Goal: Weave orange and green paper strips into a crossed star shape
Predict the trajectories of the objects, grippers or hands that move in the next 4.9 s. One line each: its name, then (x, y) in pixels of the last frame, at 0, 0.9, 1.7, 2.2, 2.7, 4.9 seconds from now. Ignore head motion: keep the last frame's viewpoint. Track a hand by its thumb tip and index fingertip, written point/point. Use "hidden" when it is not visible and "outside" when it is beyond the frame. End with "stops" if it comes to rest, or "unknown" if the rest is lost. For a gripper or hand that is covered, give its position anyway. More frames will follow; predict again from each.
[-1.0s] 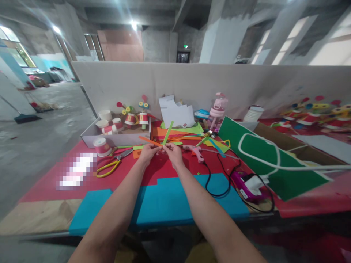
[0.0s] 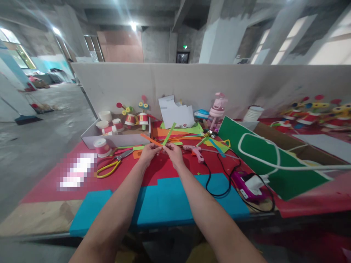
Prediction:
woven orange and green paper strips: (163, 145) (164, 145) (164, 146) (163, 147) (160, 144) (163, 152)

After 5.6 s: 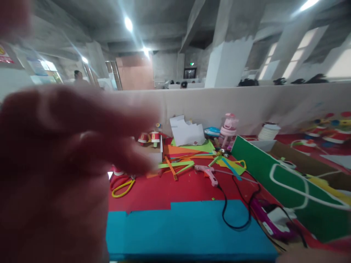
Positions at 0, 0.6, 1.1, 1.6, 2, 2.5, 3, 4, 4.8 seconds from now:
woven orange and green paper strips: (175, 172) (175, 172) (174, 169) (173, 165) (170, 161) (174, 162) stops

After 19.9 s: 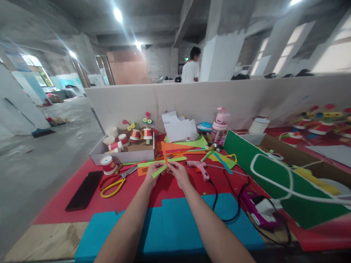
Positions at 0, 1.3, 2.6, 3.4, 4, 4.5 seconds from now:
right hand: (168, 164)/(168, 163) (168, 165)/(168, 165) (168, 164)/(170, 164) (167, 165)/(168, 165) (177, 159)/(178, 161) (169, 165)/(171, 164)

